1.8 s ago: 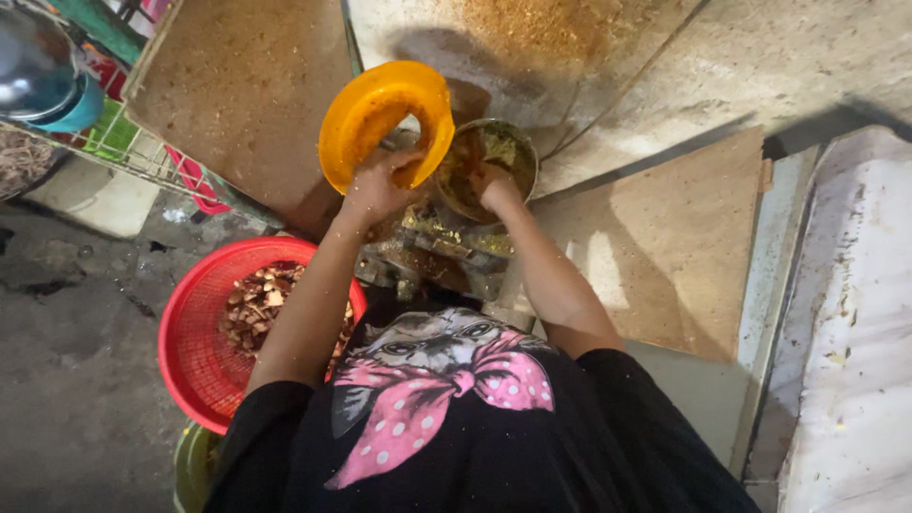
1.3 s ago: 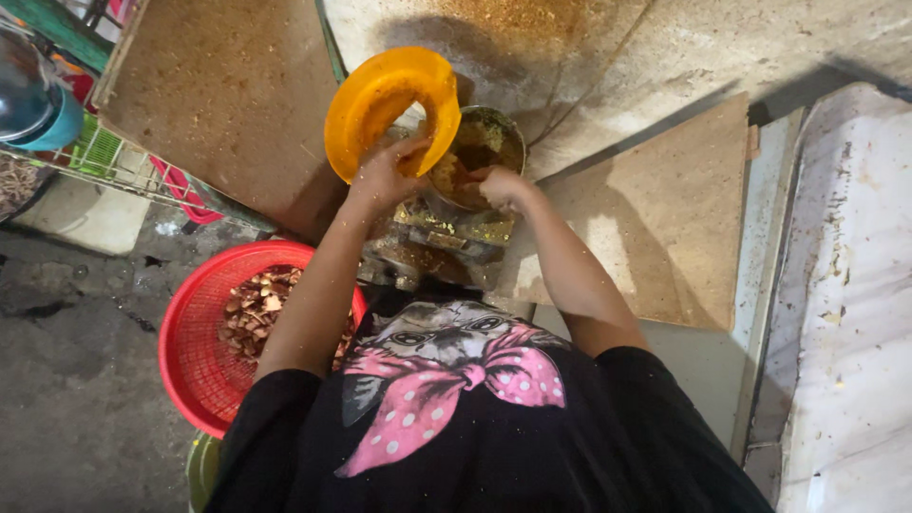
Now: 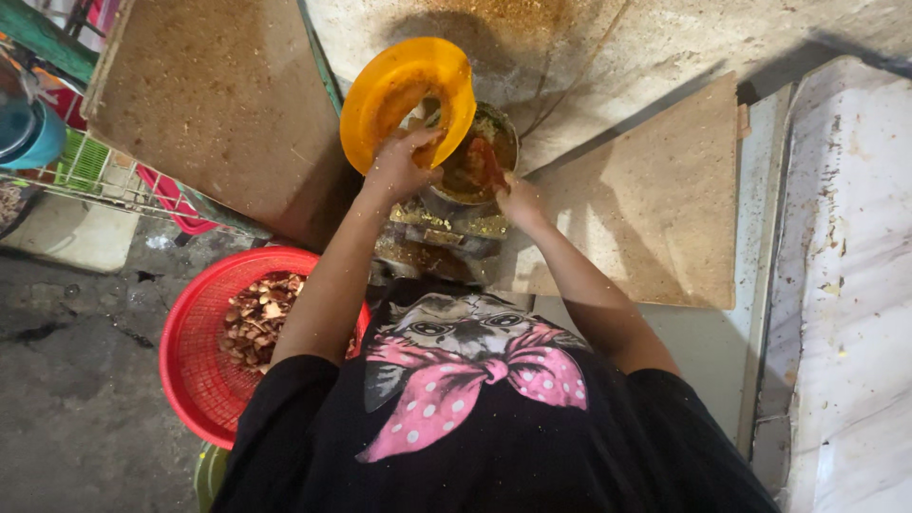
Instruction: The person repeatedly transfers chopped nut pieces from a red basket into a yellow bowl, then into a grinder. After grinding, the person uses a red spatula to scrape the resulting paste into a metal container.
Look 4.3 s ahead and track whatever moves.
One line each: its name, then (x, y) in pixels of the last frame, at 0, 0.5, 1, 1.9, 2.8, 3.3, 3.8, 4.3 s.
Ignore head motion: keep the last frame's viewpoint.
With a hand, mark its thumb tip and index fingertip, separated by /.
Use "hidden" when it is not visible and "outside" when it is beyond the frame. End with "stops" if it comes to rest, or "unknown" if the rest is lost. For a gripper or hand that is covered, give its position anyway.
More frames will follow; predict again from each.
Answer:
yellow bowl with cut-out bottom: (408, 107) (409, 106) (416, 100) (402, 94) (397, 89) (413, 82) (413, 82) (423, 87)
red spatula: (489, 164) (486, 165) (522, 164) (479, 145) (479, 150) (474, 169) (501, 144) (517, 132)
left hand: (438, 175)/(438, 132) (438, 175)/(439, 131) (441, 169)/(444, 127) (439, 164)/(436, 121) (433, 159)/(431, 117) (443, 160)/(446, 112) (442, 159)/(446, 114) (450, 163)/(455, 118)
right hand: (497, 186)/(503, 170) (505, 195)/(504, 170) (523, 187)/(535, 166) (476, 147)/(473, 145) (473, 148)/(468, 143) (475, 176)/(462, 157) (512, 163)/(510, 149) (531, 146)/(522, 124)

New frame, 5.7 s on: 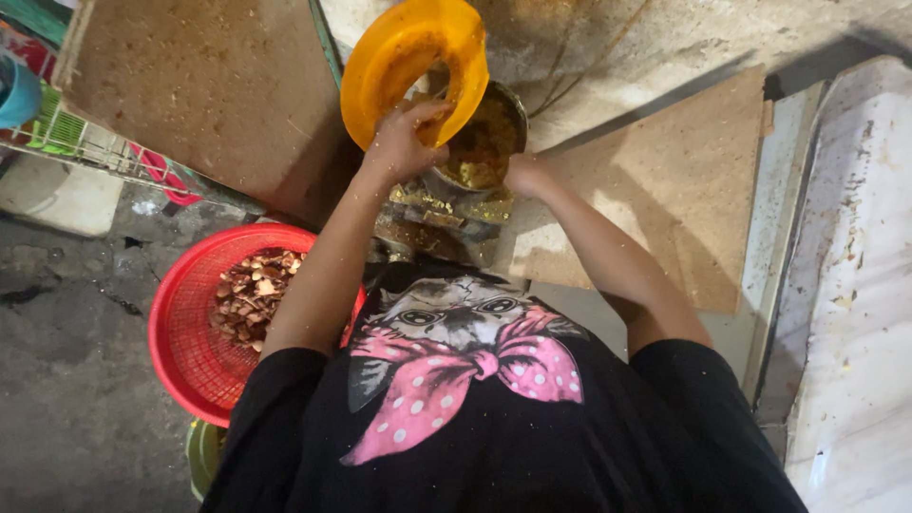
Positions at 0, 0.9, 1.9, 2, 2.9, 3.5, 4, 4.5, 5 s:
yellow bowl with cut-out bottom: (415, 74) (381, 72) (386, 70) (386, 73) (403, 68) (407, 70) (412, 71) (405, 76) (389, 71)
red spatula: (492, 160) (477, 114) (480, 127) (473, 133) (484, 131) (516, 121) (521, 137) (485, 139) (475, 124)
left hand: (440, 152)/(445, 106) (424, 146)/(417, 101) (425, 150)/(422, 101) (423, 147)/(420, 100) (430, 143)/(434, 100) (435, 146)/(437, 102) (436, 148)/(439, 105) (434, 152)/(433, 108) (429, 144)/(420, 98)
right hand: (514, 182)/(518, 184) (481, 136)/(478, 134) (490, 133)/(481, 115) (480, 140)/(463, 129) (505, 154)/(492, 120) (526, 150)/(531, 115) (520, 159)/(525, 135) (478, 132)/(478, 130) (470, 123)/(467, 120)

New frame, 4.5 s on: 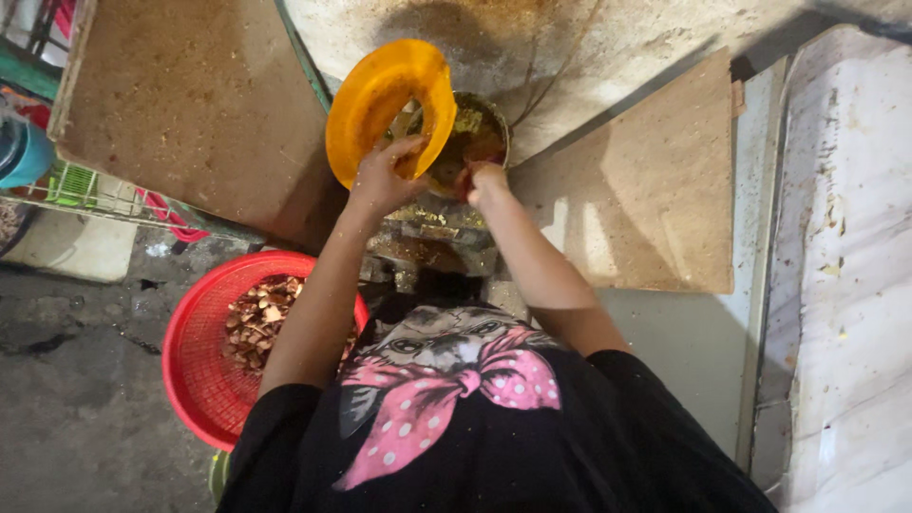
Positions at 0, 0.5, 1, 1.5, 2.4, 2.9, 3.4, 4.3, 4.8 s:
yellow bowl with cut-out bottom: (390, 113) (374, 109) (372, 108) (378, 104) (393, 104) (366, 113) (394, 94) (373, 97) (373, 98)
red spatula: (477, 160) (466, 146) (483, 148) (473, 163) (484, 162) (483, 156) (487, 143) (486, 147) (474, 177)
left hand: (425, 182)/(421, 140) (420, 175)/(407, 132) (421, 174)/(409, 129) (417, 175)/(412, 132) (430, 169)/(426, 128) (412, 173)/(403, 133) (435, 157)/(427, 118) (419, 164)/(409, 124) (420, 163)/(412, 122)
right hand: (470, 153)/(470, 151) (461, 145)/(457, 142) (472, 145)/(464, 147) (497, 179)/(462, 163) (483, 169)/(478, 168) (484, 165)/(478, 160) (480, 145)/(480, 144) (482, 162)/(465, 152) (490, 182)/(467, 177)

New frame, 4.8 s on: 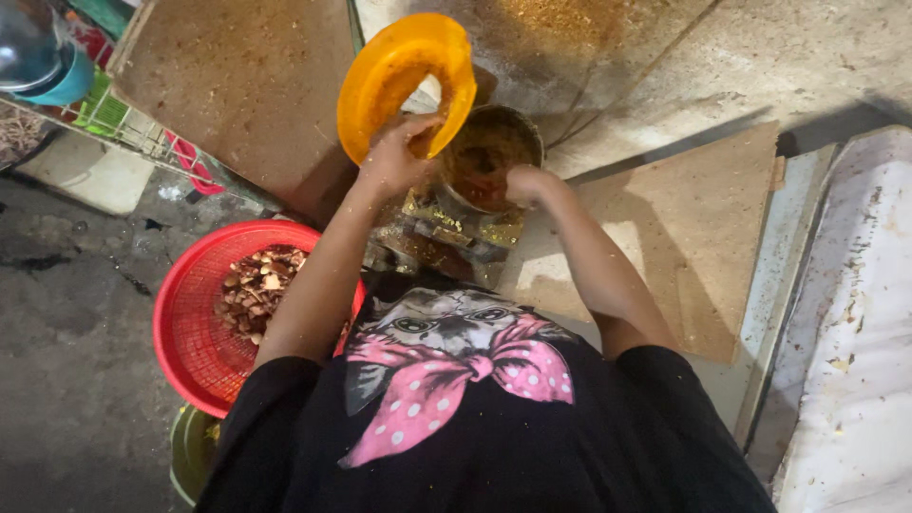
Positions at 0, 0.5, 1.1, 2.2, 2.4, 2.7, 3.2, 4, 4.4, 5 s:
yellow bowl with cut-out bottom: (406, 88) (413, 87) (412, 96) (408, 88) (409, 88) (413, 89) (400, 84) (420, 84) stops
red spatula: (489, 187) (503, 161) (520, 156) (492, 186) (487, 202) (479, 188) (490, 155) (477, 166) (484, 152) (520, 132)
right hand: (504, 194)/(482, 185) (528, 179)/(533, 184) (530, 162)/(530, 160) (497, 191)/(494, 187) (498, 213)/(485, 207) (499, 215)/(487, 213) (489, 171)/(486, 164) (487, 184)/(496, 176) (509, 175)/(497, 147) (539, 157)/(539, 137)

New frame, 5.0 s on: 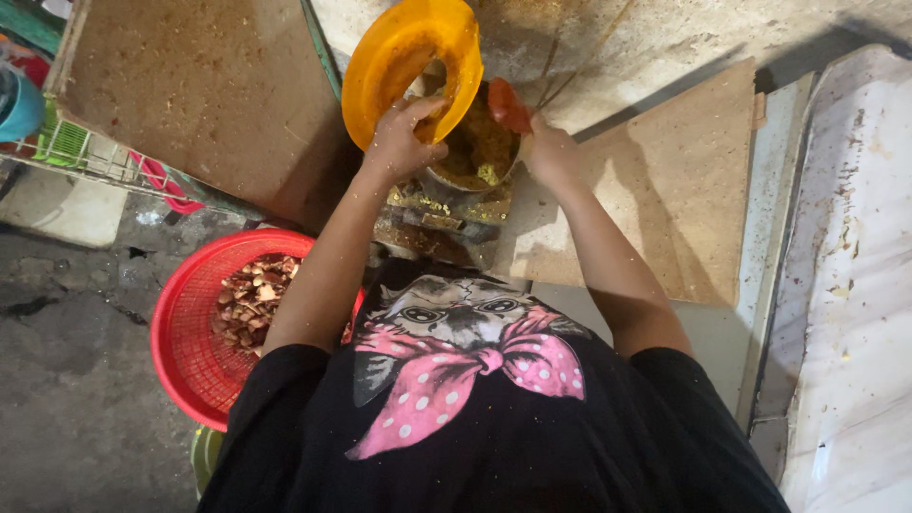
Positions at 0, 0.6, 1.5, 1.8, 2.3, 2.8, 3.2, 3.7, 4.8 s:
yellow bowl with cut-out bottom: (412, 74) (406, 90) (396, 87) (393, 84) (392, 76) (408, 72) (452, 123) (427, 92) (429, 72)
red spatula: (510, 111) (502, 113) (494, 140) (490, 151) (497, 115) (498, 138) (560, 180) (545, 193) (515, 143)
left hand: (440, 150)/(442, 102) (439, 158)/(435, 112) (430, 158)/(428, 110) (425, 154)/(426, 108) (425, 148)/(426, 102) (439, 143)/(440, 98) (457, 197)/(474, 164) (460, 160)/(451, 119) (452, 132)/(446, 100)
right hand: (533, 134)/(530, 114) (525, 126)/(524, 121) (522, 142)/(526, 144) (516, 156)/(518, 158) (519, 140)/(521, 116) (514, 170)/(515, 136) (544, 209)/(559, 186) (535, 232)/(551, 202) (524, 139)/(530, 139)

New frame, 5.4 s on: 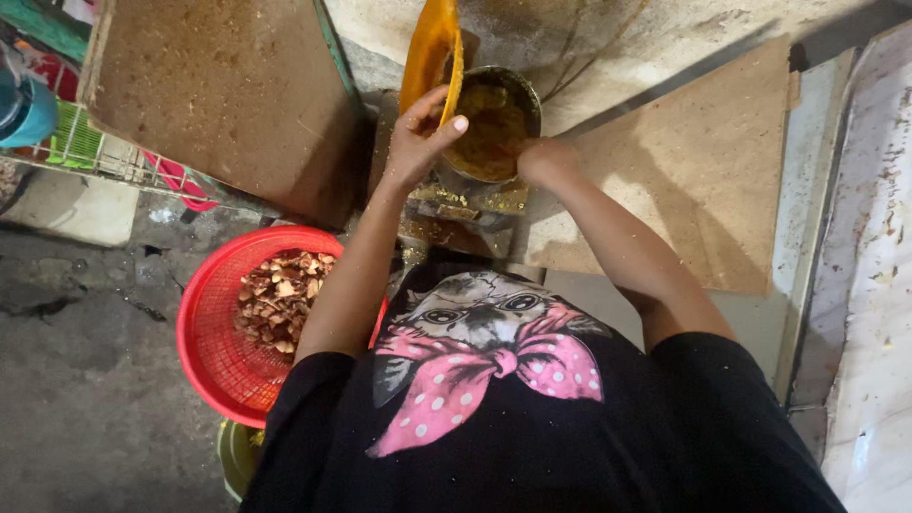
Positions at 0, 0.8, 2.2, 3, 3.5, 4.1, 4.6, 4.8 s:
yellow bowl with cut-out bottom: (433, 63) (431, 52) (434, 52) (433, 62) (413, 56) (410, 42) (427, 55) (435, 46)
red spatula: (504, 154) (491, 164) (506, 130) (491, 139) (476, 139) (506, 102) (489, 119) (487, 125)
left hand: (461, 123)/(454, 87) (462, 116)/(452, 78) (466, 117)/(453, 83) (460, 126)/(448, 90) (444, 118)/(433, 82) (445, 105)/(429, 72) (460, 110)/(447, 79) (469, 103)/(456, 73)
right hand: (530, 162)/(523, 152) (489, 162)/(490, 168) (507, 143)/(512, 132) (514, 172)/(512, 160) (468, 154)/(465, 151) (503, 112)/(507, 115) (479, 123)/(483, 127) (483, 134)/(471, 136)

